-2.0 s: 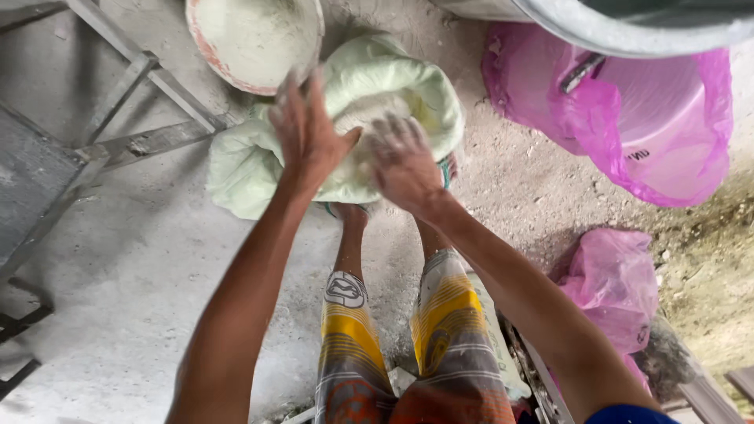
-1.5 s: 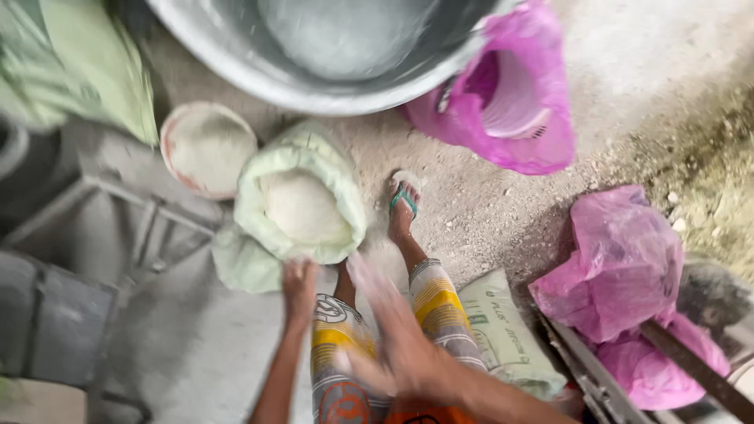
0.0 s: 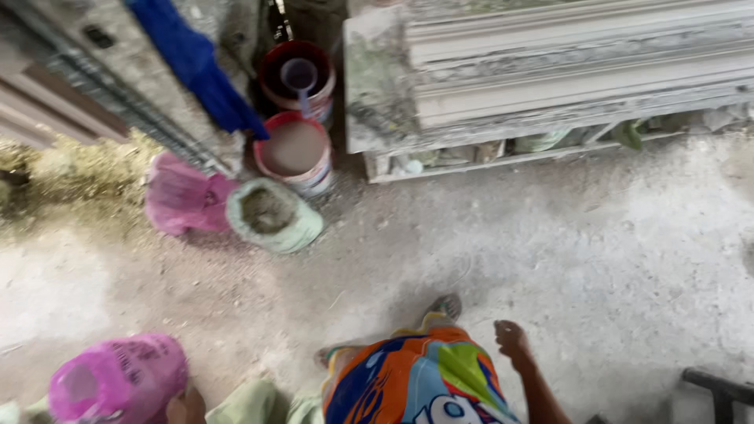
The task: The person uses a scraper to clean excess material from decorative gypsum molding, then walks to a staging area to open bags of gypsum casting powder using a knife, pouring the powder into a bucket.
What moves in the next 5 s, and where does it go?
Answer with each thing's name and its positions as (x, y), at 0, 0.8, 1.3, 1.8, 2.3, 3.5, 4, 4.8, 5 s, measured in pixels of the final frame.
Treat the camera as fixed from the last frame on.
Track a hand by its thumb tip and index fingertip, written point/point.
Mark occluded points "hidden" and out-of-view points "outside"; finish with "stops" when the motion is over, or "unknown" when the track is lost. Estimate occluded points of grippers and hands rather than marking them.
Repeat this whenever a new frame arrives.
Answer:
metal putty scraper: (368, 121) (368, 121) (449, 127) (578, 120) (576, 128) (630, 115) (697, 103) (724, 103) outside
left hand: (190, 380)/(187, 392) (389, 128)/(362, 139) (454, 150)/(447, 152) (507, 156)/(494, 153) (492, 105)/(488, 88) (574, 95)/(577, 79) (594, 102)/(600, 86) (606, 93)/(615, 73) (651, 75)/(650, 56)
right hand: (494, 340)/(493, 318) (589, 275)/(583, 283) (489, 132)/(477, 131) (590, 137)/(575, 139) (565, 149)/(562, 144) (621, 122)/(613, 134) (690, 116)/(671, 122) (702, 112)/(708, 117) outside

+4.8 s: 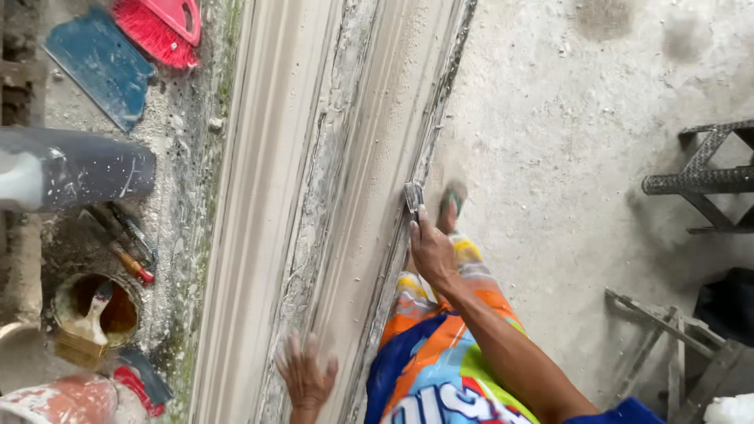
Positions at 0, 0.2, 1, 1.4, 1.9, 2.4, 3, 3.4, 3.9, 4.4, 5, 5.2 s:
metal putty scraper: (416, 206) (468, 12) outside outside outside outside outside outside outside outside outside outside
left hand: (336, 362)/(313, 339) (333, 279)/(305, 262) (432, 26)/outside (437, 22)/outside (434, 27)/outside outside outside outside outside outside outside outside
right hand: (413, 233)/(421, 211) (471, 24)/(470, 46) outside outside outside outside outside outside outside outside outside outside

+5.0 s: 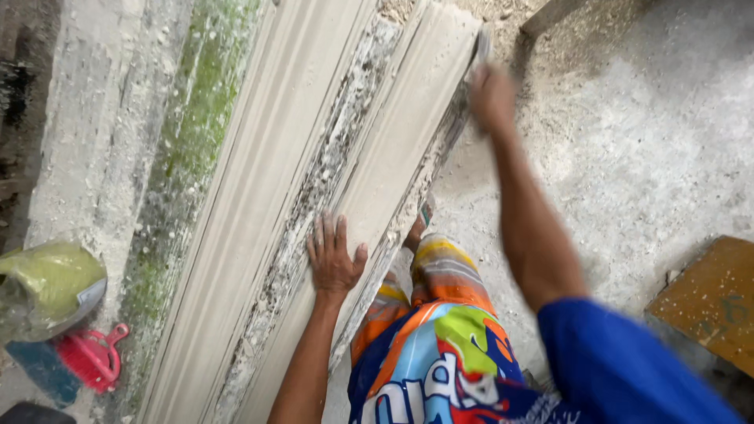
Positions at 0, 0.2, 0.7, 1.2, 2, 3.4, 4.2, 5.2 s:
metal putty scraper: (481, 59) (486, 66) (400, 203) (391, 273) (409, 210) (481, 159) (407, 260) (430, 187)
right hand: (475, 66)/(470, 70) (473, 77)/(477, 78) (391, 218)/(401, 210) (387, 280)/(379, 280) (413, 215)/(403, 215) (490, 194)/(495, 184) (416, 272)/(423, 263) (464, 186)/(460, 188)

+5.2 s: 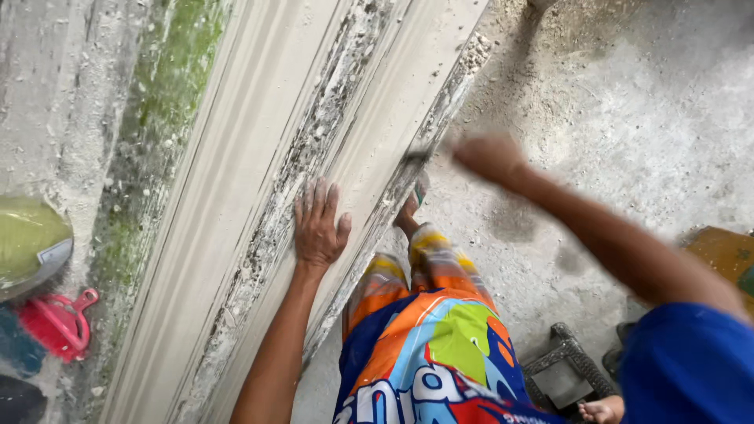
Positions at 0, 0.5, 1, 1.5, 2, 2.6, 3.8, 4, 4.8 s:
metal putty scraper: (431, 152) (464, 116) (499, 143) (469, 169) (602, 38) (382, 189) (631, 32) (646, 46) outside
left hand: (351, 220)/(339, 190) (348, 220)/(335, 190) (348, 224)/(335, 193) (346, 219)/(333, 189) (348, 224)/(334, 195) (348, 221)/(334, 190) (514, 16)/(456, 61) outside outside
right hand: (467, 152)/(463, 154) (477, 137)/(469, 130) (501, 168)/(498, 144) (481, 186)/(475, 176) (609, 47)/(590, 48) (366, 210)/(382, 192) (632, 2)/(633, 3) (649, 3)/outside outside

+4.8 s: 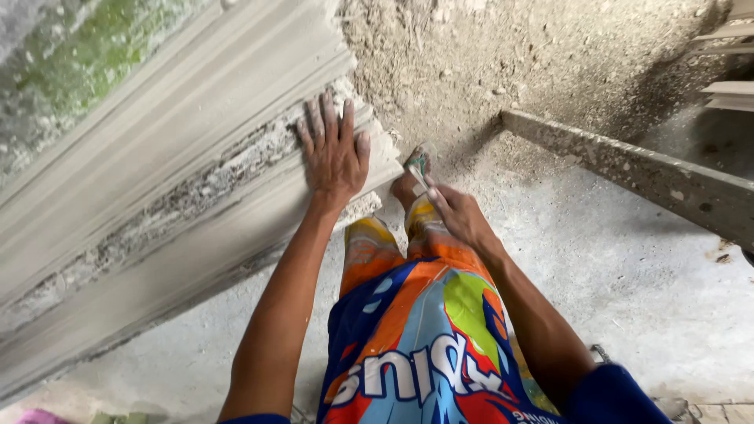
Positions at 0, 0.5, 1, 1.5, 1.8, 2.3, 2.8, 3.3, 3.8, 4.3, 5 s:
metal putty scraper: (421, 180) (406, 174) (389, 138) (409, 109) (381, 80) (322, 134) (266, 135) (361, 96) (312, 117) (376, 157) (374, 67)
left hand: (367, 139)/(348, 105) (368, 138)/(349, 105) (368, 139)/(353, 106) (280, 21)/outside (280, 20)/outside (259, 9)/outside (165, 126)/(119, 86) (178, 131)/(136, 88) (175, 130)/(136, 90) (172, 128)/(133, 87) (195, 62)/(164, 44)
right hand: (429, 196)/(422, 193) (416, 190)/(414, 193) (397, 135)/(389, 135) (408, 111)/(404, 101) (383, 70)/(376, 85) (326, 138)/(334, 121) (249, 147)/(275, 139) (358, 89)/(368, 98) (307, 122)/(317, 132) (365, 163)/(378, 149) (365, 87)/(367, 71)

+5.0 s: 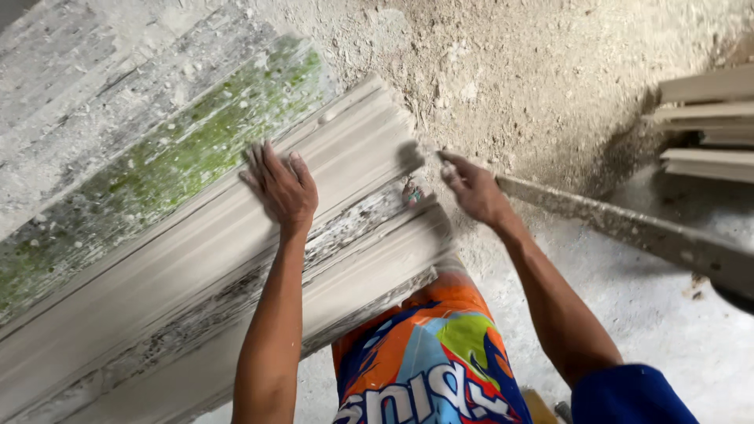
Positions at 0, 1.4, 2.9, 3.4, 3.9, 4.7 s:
metal putty scraper: (448, 161) (492, 36) (499, 20) (335, 220) (302, 245) (229, 188)
left hand: (296, 161)/(269, 147) (166, 265)/(147, 266) (154, 270)/(131, 273) unknown
right hand: (443, 178)/(438, 163) (491, 56)/(507, 35) (481, 41)/(501, 23) (335, 227)/(328, 214) (293, 248)/(299, 227) (221, 187)/(237, 185)

